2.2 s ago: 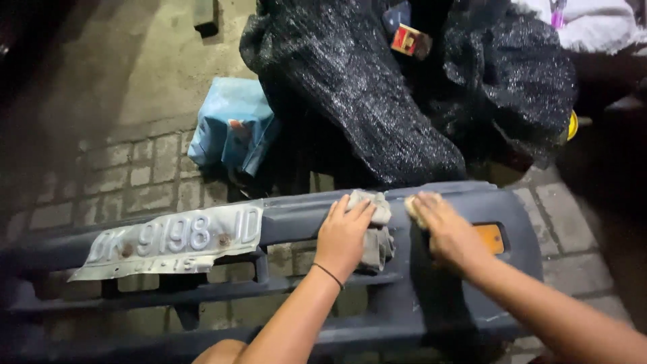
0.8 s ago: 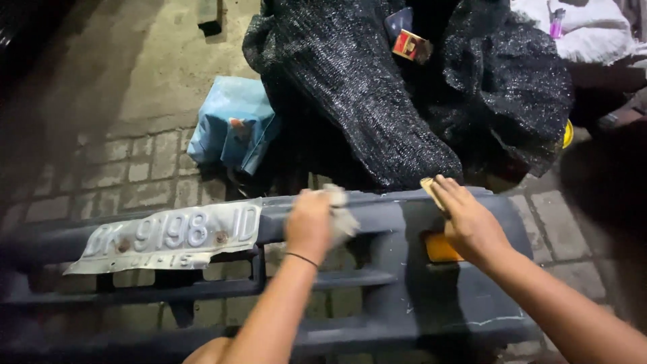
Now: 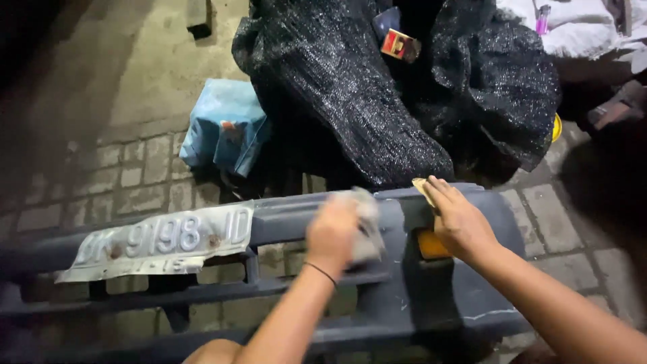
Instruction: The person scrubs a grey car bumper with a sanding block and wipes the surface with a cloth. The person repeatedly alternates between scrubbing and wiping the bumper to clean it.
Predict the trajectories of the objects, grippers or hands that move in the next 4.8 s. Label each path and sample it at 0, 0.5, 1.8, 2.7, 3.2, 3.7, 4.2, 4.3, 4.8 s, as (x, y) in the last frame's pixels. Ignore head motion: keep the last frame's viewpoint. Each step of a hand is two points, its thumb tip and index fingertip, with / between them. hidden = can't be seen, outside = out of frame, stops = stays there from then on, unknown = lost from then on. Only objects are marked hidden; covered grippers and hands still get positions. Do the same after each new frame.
grey cloth: (364, 229) (333, 218) (371, 225) (354, 221) (339, 221) (333, 221) (362, 224) (392, 228) (324, 223)
small piece of sandpaper: (424, 191) (404, 208) (424, 191) (413, 200) (398, 210) (392, 209) (435, 188) (421, 190) (383, 222)
left hand: (349, 214)/(354, 204) (314, 212)/(321, 193) (355, 210)/(359, 203) (334, 210)/(337, 200) (325, 210)/(329, 197) (316, 209)/(319, 195) (351, 210)/(355, 198) (388, 230)/(397, 218) (305, 210)/(309, 196)
right hand: (440, 210)/(426, 184) (428, 227)/(407, 201) (439, 216)/(413, 190) (426, 221)/(408, 202) (420, 226)/(395, 214) (412, 240)/(383, 212) (447, 207)/(434, 191) (436, 207)/(419, 191) (415, 265)/(380, 225)

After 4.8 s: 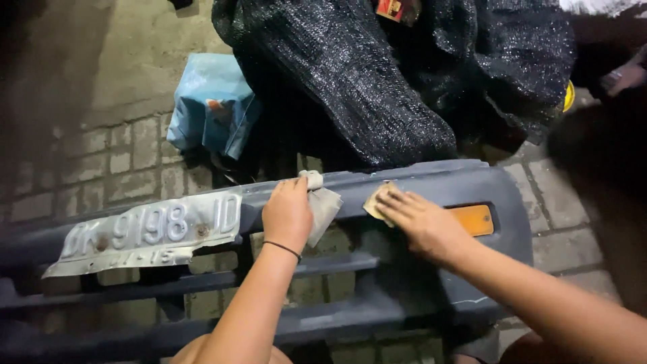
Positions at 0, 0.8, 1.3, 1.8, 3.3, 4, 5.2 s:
grey cloth: (320, 205) (344, 206) (370, 210) (304, 202) (334, 206) (343, 210) (354, 209)
small piece of sandpaper: (382, 202) (399, 206) (435, 168) (362, 186) (378, 200) (395, 194) (407, 183)
left hand: (300, 192)/(303, 178) (325, 193)/(329, 176) (353, 202)/(362, 191) (275, 189)/(286, 170) (327, 196)/(328, 180) (330, 201)/(337, 180) (337, 208)/(346, 183)
right hand: (416, 245)/(379, 206) (413, 236)/(392, 210) (441, 188)/(430, 170) (372, 218)/(361, 197) (391, 222)/(376, 213) (411, 228)/(386, 203) (413, 214)/(401, 191)

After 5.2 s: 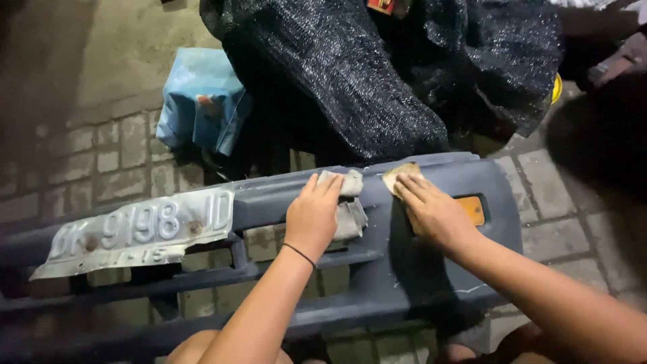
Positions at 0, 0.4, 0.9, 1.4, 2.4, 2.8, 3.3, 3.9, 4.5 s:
grey cloth: (348, 204) (351, 204) (348, 204) (345, 207) (345, 206) (344, 191) (349, 202) (392, 216) (333, 203)
small piece of sandpaper: (400, 177) (397, 183) (408, 177) (410, 172) (386, 190) (392, 185) (401, 173) (421, 157) (406, 176)
left hand: (331, 203)/(340, 178) (334, 198)/(345, 184) (328, 202)/(338, 181) (325, 202)/(336, 185) (333, 203)/(336, 183) (329, 191)/(334, 172) (333, 197)/(336, 178) (381, 220)/(395, 207) (319, 195)/(326, 181)
right hand: (407, 207)/(395, 185) (407, 210)/(392, 191) (414, 205)/(401, 183) (420, 202)/(404, 179) (398, 219)/(383, 198) (402, 215)/(388, 193) (408, 202)/(398, 181) (429, 166)/(429, 164) (410, 195)/(405, 181)

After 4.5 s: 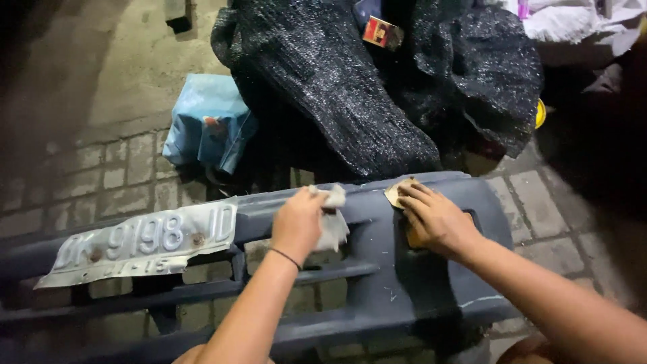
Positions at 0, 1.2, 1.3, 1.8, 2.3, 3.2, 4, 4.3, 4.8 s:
grey cloth: (331, 217) (382, 216) (363, 217) (344, 218) (343, 219) (343, 219) (335, 215) (339, 217) (341, 217)
small piece of sandpaper: (399, 192) (401, 197) (407, 193) (395, 193) (381, 208) (393, 200) (402, 194) (391, 191) (391, 198)
left hand: (317, 210)/(324, 197) (383, 224)/(389, 215) (356, 211)/(362, 204) (329, 210)/(336, 195) (330, 214)/(338, 196) (329, 216)/(337, 196) (324, 206)/(323, 195) (326, 214)/(331, 203) (329, 217)/(332, 201)
right hand: (403, 210)/(399, 197) (407, 215)/(398, 194) (418, 211)/(406, 192) (406, 210)/(395, 191) (397, 231)/(378, 214) (405, 223)/(390, 201) (414, 214)/(402, 192) (404, 213)/(391, 188) (405, 220)/(393, 195)

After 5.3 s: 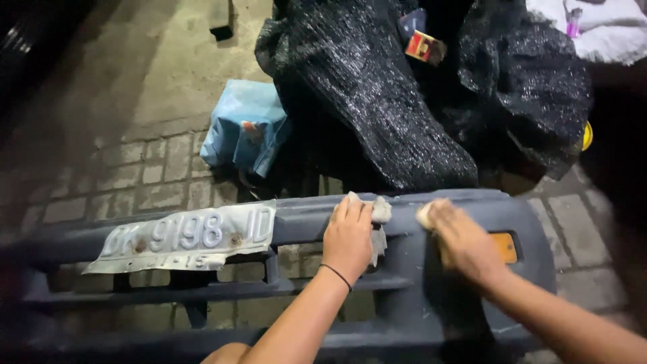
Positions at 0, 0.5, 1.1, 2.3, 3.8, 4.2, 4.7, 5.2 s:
grey cloth: (377, 226) (406, 225) (378, 228) (378, 216) (409, 237) (430, 190) (432, 213) (486, 198)
small piece of sandpaper: (429, 214) (449, 203) (423, 215) (439, 208) (381, 176) (359, 174) (369, 184) (369, 189)
left hand: (369, 228)/(369, 206) (398, 227)/(406, 219) (369, 230)/(375, 210) (345, 183)/(361, 192) (394, 215)/(379, 198) (370, 220)/(359, 194) (364, 237)/(364, 203) (366, 240)/(365, 205)
right hand: (446, 237)/(431, 212) (458, 224)/(445, 200) (437, 237)/(422, 218) (447, 205)/(441, 201) (409, 244)/(411, 222) (451, 236)/(445, 209) (394, 242)/(381, 214) (486, 209)/(491, 196)

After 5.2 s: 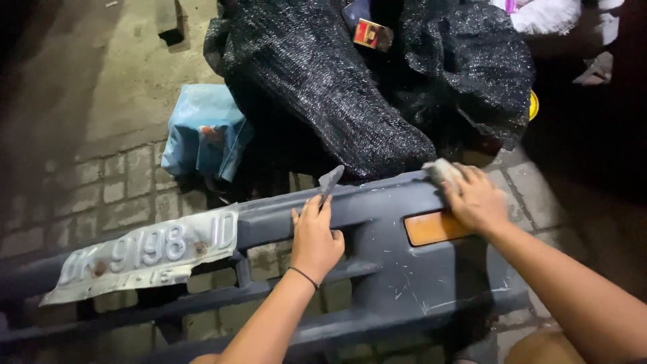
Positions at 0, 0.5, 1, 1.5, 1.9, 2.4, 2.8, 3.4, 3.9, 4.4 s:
grey cloth: (445, 176) (412, 195) (389, 208) (374, 220) (368, 227) (359, 212) (352, 208) (362, 232) (362, 232) (357, 229)
small piece of sandpaper: (331, 181) (336, 178) (332, 182) (348, 177) (341, 166) (326, 166) (296, 153) (366, 192) (411, 186) (436, 206)
left hand: (333, 232)/(328, 197) (335, 232)/(334, 194) (344, 210)/(340, 196) (362, 223)/(354, 210) (331, 226)/(335, 188) (332, 229)/(326, 181) (317, 195)/(307, 163) (355, 223)/(358, 204) (343, 245)/(318, 241) (337, 242)/(321, 232)
right hand: (446, 187)/(450, 174) (395, 210)/(397, 194) (423, 162)/(398, 180) (390, 221)/(374, 193) (386, 232)/(381, 209) (374, 232)/(377, 193) (378, 240)/(361, 236) (387, 193)/(383, 183) (416, 182)/(425, 178) (451, 224)/(455, 195)

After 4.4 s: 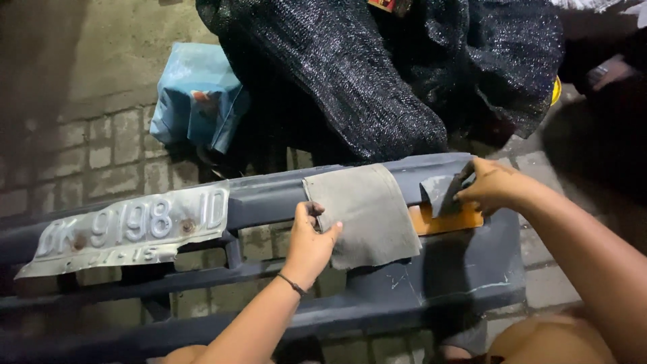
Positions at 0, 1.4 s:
grey cloth: (362, 215) (354, 199)
left hand: (338, 225)/(321, 214) (328, 212)/(329, 196)
right hand: (459, 214)/(465, 182) (391, 196)/(392, 158)

